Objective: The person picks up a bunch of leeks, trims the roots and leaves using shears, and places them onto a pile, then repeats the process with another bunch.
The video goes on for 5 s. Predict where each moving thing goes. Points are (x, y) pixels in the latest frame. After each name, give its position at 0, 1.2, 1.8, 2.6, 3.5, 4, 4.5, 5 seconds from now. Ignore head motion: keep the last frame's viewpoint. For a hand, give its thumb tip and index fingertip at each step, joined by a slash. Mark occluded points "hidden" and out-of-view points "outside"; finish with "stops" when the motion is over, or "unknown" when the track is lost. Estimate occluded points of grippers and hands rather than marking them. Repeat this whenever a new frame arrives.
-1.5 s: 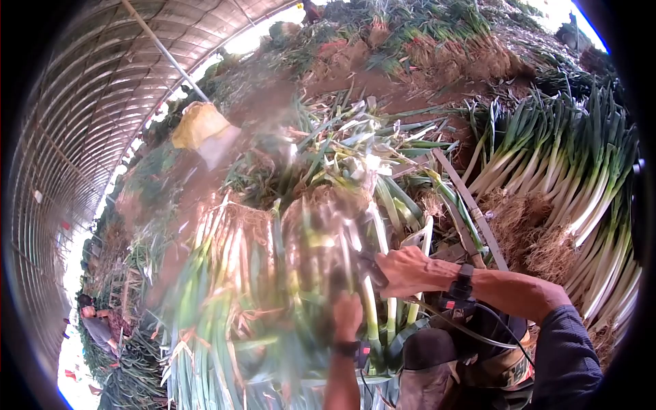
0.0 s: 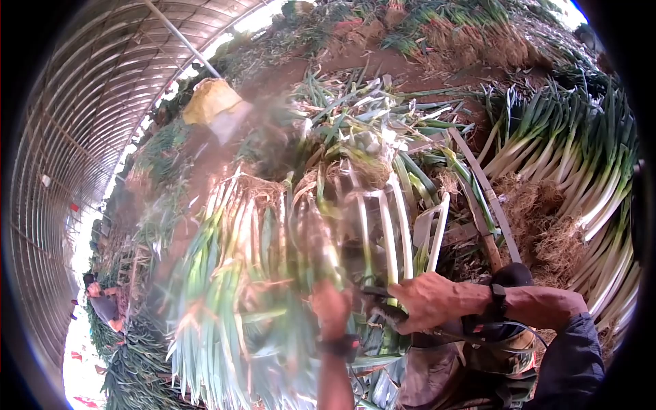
dark-handled shears: (377, 301) (338, 233) (397, 281) (386, 305) (360, 330) (359, 322) (364, 334) (367, 303)
single leek: (326, 251) (326, 241) (329, 242) (375, 272) stops
left hand: (343, 291)/(332, 285) (354, 290)/(340, 282) (339, 271)/(333, 275) (341, 315)/(338, 309) (329, 333)/(326, 330) (314, 309)/(307, 303) (325, 302)/(313, 301) (324, 302)/(315, 296)
right hand: (400, 330)/(400, 297) (357, 254)/(349, 229) (421, 312)/(421, 277) (414, 335)/(412, 299) (388, 354)/(389, 327) (382, 346)/(385, 321) (386, 361)/(393, 333) (383, 330)/(390, 304)

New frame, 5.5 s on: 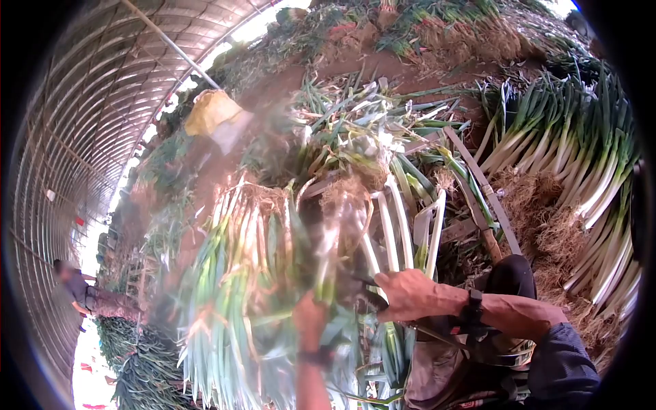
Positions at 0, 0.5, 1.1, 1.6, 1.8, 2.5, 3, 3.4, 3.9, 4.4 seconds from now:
dark-handled shears: (366, 291) (373, 247) (398, 280) (377, 323) (375, 320) (367, 326) (367, 292) (369, 309) (370, 264) (381, 260)
pair of leeks: (327, 261) (332, 256) (368, 261) (364, 268) stops
single leek: hidden hidden (330, 264) (330, 264) (330, 264) (326, 276) (329, 268) (328, 269) (335, 259) (333, 248)
left hand: (322, 303)/(316, 293) (327, 303)/(318, 291) (377, 321)/(372, 312) (324, 309)/(318, 302) (343, 323)/(339, 316) (329, 320)/(319, 313) (328, 310)/(320, 303) (330, 306)/(320, 294) (335, 307)/(327, 298) (328, 291)/(326, 292)
right hand: (378, 319)/(389, 292) (382, 276)/(384, 248) (425, 308)/(424, 275) (401, 344)/(402, 316) (399, 342)/(401, 313) (387, 344)/(388, 321) (379, 317)/(372, 286) (383, 338)/(387, 307) (385, 290)/(387, 263) (398, 287)/(400, 266)

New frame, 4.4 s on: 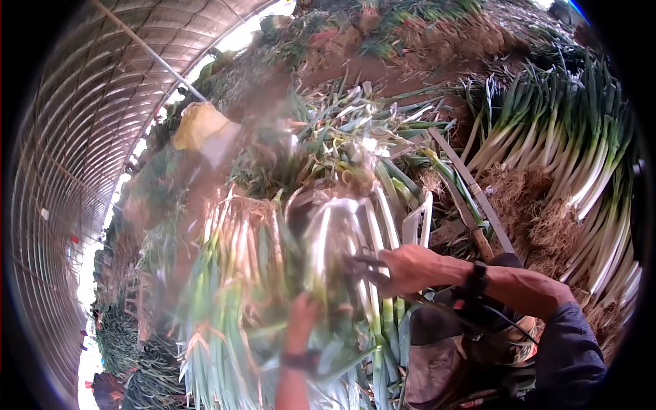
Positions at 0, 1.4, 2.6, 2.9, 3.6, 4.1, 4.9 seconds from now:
dark-handled shears: (367, 269) (354, 323) (330, 272) (355, 310) (392, 271) (458, 227) (471, 230)
single leek: (320, 258) (337, 274) (337, 274) (337, 274) (337, 274) hidden hidden
single leek: hidden (315, 282) (310, 280) (300, 282) (300, 281) hidden hidden
left hand: (319, 300)/(317, 301) (328, 323)/(316, 319) (321, 318)/(319, 315) (315, 313)/(317, 307) (312, 322)/(308, 317) (350, 301)/(334, 293) (352, 294)/(333, 282)
right hand: (385, 294)/(387, 273) (369, 343)/(369, 319) (343, 290)/(335, 276) (369, 331)/(362, 306) (414, 301)/(419, 268) (464, 251)/(474, 224) (417, 260)/(424, 262)

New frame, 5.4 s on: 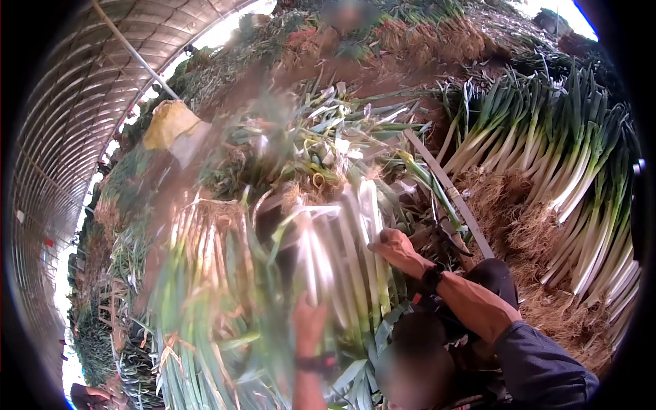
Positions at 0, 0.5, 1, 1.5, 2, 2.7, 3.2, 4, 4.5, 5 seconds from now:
bunch of peeled leeks: (340, 279) (338, 273) (340, 267) (323, 275) (312, 292) (297, 295) (292, 300) (312, 323) (266, 351) (284, 336)
left hand: (323, 302)/(311, 295) (331, 289)/(318, 286) (328, 289)/(325, 281) (322, 313)/(310, 286) (349, 332)/(324, 309) (346, 330)/(327, 318) (343, 339)/(311, 327) (344, 373)/(312, 352) (304, 386)/(303, 396) (308, 383)/(289, 381)
right hand: (371, 247)/(379, 246) (363, 265)/(361, 266) (365, 262)/(347, 266) (353, 283)/(329, 287) (317, 315)/(307, 307) (315, 348)/(320, 318) (338, 324)/(334, 272) (331, 173)/(326, 177) (377, 179)/(366, 170) (321, 254)/(313, 250)

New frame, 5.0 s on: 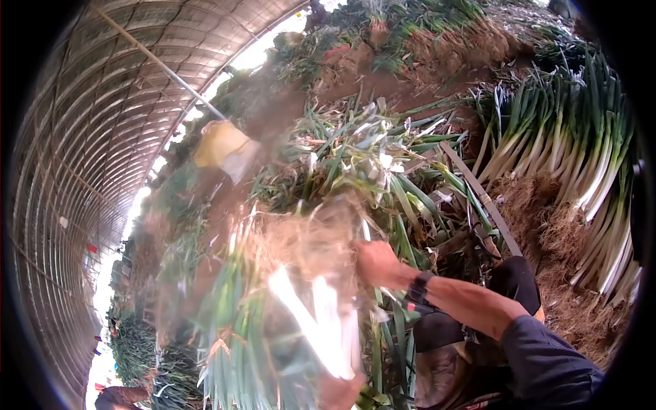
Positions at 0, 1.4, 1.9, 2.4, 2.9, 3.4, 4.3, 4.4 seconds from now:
bunch of peeled leeks: (330, 330) (308, 350) (318, 356) (328, 365) (329, 355) (356, 350) (346, 350) (348, 346)
left hand: (347, 374)/(330, 371) (348, 385)/(320, 367) (354, 391)/(338, 375) (361, 405)/(355, 394) (361, 389)/(359, 396) outside/(365, 391) (378, 384)/(368, 370) (378, 383)/(369, 371)
right hand: (365, 255)/(359, 251) (358, 242)/(354, 241) (348, 336)/(336, 322) (392, 160)/(386, 161) (397, 244)/(398, 237) (373, 177)/(376, 182) (378, 342)/(380, 331) (376, 356)/(376, 346)

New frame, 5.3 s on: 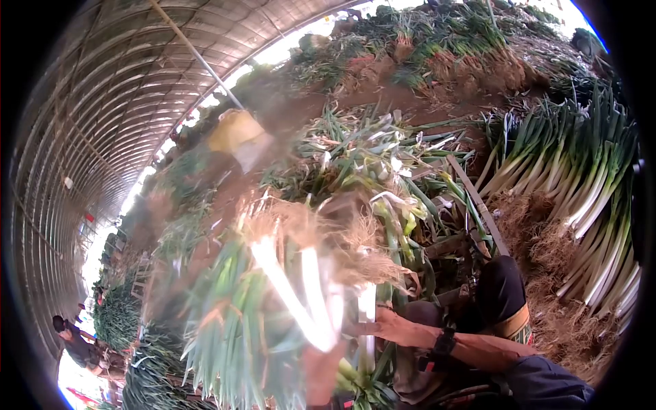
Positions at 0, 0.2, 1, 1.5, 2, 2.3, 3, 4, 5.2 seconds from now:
bunch of peeled leeks: (328, 313) (335, 310) (332, 311) (346, 314) (319, 319) (315, 324) (298, 326) (280, 341) (118, 313)
left hand: (352, 348)/(341, 333) (356, 343)/(351, 328) (363, 337)/(342, 317) (367, 351)/(345, 330) (344, 356)/(340, 344) (342, 367)/(327, 345) (333, 374)/(325, 355) (293, 364)/(290, 353) (105, 288)/(100, 282)
right hand: (360, 329)/(351, 317) (354, 335)/(345, 332) (397, 262)/(389, 274) (423, 88)/(418, 87) (351, 301)/(348, 295) (357, 188)/(354, 179) (343, 283)/(333, 276) (406, 213)/(395, 204) (399, 377)/(393, 373)

